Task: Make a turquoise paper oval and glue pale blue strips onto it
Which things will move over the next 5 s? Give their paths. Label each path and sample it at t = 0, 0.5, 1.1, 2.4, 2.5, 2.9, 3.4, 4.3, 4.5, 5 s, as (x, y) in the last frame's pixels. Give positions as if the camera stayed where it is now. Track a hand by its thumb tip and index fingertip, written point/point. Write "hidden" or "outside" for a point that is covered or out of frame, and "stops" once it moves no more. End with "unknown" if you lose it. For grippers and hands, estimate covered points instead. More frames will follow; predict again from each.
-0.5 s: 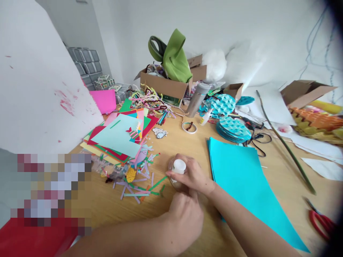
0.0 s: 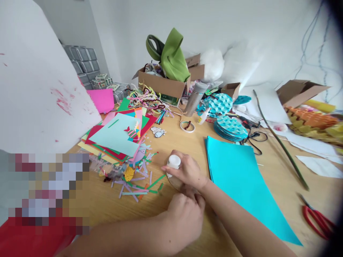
white glue bottle: (174, 163) (180, 169) (192, 153) (190, 156) (196, 158) (203, 166) (209, 164) (199, 146) (193, 145) (184, 155)
left hand: (196, 211)/(196, 196) (197, 215)/(196, 197) (196, 210)/(194, 196) (195, 207)/(195, 193) (195, 207)/(195, 193) (178, 179)/(178, 183) (173, 177)/(177, 182) (174, 179)/(175, 184) (174, 179)/(175, 184) (162, 157)/(166, 160)
right hand: (164, 169)/(172, 166) (168, 173)/(176, 169) (180, 155)/(190, 157) (179, 154)/(190, 158) (184, 156)/(195, 162) (190, 164)/(200, 169) (198, 161)/(208, 168) (190, 143)/(200, 150) (183, 143)/(192, 149) (174, 154)/(183, 159)

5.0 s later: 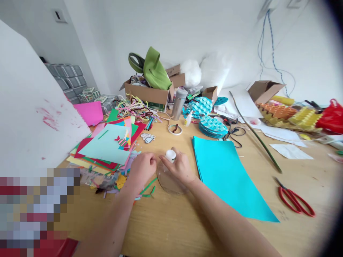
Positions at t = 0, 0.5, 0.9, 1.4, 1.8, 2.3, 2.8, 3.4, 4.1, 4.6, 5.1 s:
white glue bottle: (170, 156) (178, 174) (189, 169) (185, 164) (194, 158) (189, 150) (187, 149) (179, 145) (186, 144) (203, 156) (203, 168)
left hand: (152, 161)/(156, 163) (165, 175)/(168, 176) (163, 176)/(169, 177) stops
right hand: (162, 156)/(170, 160) (167, 174)/(176, 176) (178, 167)/(188, 174) (178, 160)/(188, 166) (182, 154)/(191, 161) (178, 148)/(187, 154) (179, 146)/(188, 153) (171, 143)/(180, 148) (177, 142)/(186, 147) (191, 153)/(201, 161) (192, 164)/(203, 171)

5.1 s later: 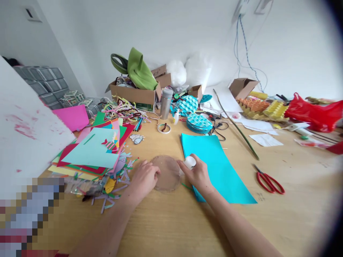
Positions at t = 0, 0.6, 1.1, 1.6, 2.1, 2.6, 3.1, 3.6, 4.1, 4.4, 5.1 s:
white glue bottle: (189, 163) (189, 174) (174, 180) (178, 163) (162, 147) (151, 157) (161, 159) (179, 153) (170, 154) (163, 152) (171, 167)
left hand: (153, 175)/(159, 175) (153, 175)/(160, 175) (155, 175)/(160, 176) (154, 175)/(160, 175) (162, 191)/(164, 186) (168, 195)/(166, 188) (166, 194)/(167, 182) (163, 191)/(165, 180) (161, 189)/(164, 185) (160, 191)/(162, 187) (160, 167)/(160, 170)
right hand: (179, 160)/(189, 166) (178, 173)/(189, 178) (159, 179)/(169, 181) (163, 161)/(172, 165) (151, 147)/(160, 150) (142, 161)/(151, 160) (154, 157)/(163, 159) (170, 151)/(180, 156) (159, 155)/(169, 159) (152, 154)/(161, 156) (161, 167)/(171, 170)

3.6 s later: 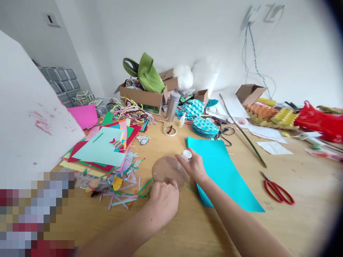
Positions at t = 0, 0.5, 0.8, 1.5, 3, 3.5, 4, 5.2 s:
white glue bottle: (186, 156) (177, 156) (170, 153) (178, 168) (186, 172) (184, 156) (175, 160) (174, 149)
left hand: (169, 192)/(171, 181) (167, 190)/(170, 186) (166, 192)/(168, 188) (166, 168)/(165, 171) (160, 172)/(160, 170) (160, 172)/(160, 170) (159, 170)/(160, 171) (156, 170)/(159, 171)
right hand: (177, 152)/(187, 158) (167, 156)/(176, 161) (160, 154)/(168, 158) (168, 167)/(178, 171) (177, 170)/(187, 176) (176, 154)/(185, 161) (165, 159)/(175, 164) (165, 150)/(174, 154)

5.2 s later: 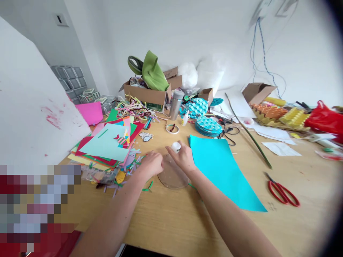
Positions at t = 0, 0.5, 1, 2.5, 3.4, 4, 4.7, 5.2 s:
white glue bottle: (176, 147) (186, 148) (195, 161) (176, 141) (175, 151) (175, 166) (188, 163) (180, 148)
right hand: (167, 148)/(176, 152) (178, 146)/(187, 152) (186, 158)/(195, 165) (169, 140)/(175, 143) (164, 150)/(174, 155) (166, 164)/(175, 167) (179, 161)/(189, 167) (172, 148)/(180, 154)

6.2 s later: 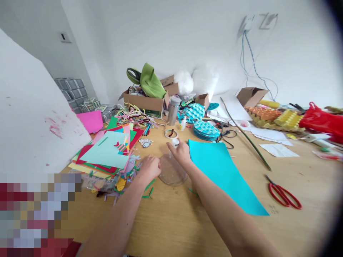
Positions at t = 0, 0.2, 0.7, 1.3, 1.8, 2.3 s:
white glue bottle: (175, 143) (180, 144) (187, 150) (191, 156) (200, 164) (178, 168)
left hand: (157, 169)/(160, 170) (157, 169)/(161, 170) (157, 169)/(160, 170) (157, 169)/(160, 170) (164, 169)/(166, 166) (178, 171)/(175, 163)
right hand: (169, 143)/(175, 145) (171, 144)/(177, 146) (179, 147)/(187, 152) (182, 151)/(190, 157) (205, 153)/(202, 161) (197, 165)/(179, 164)

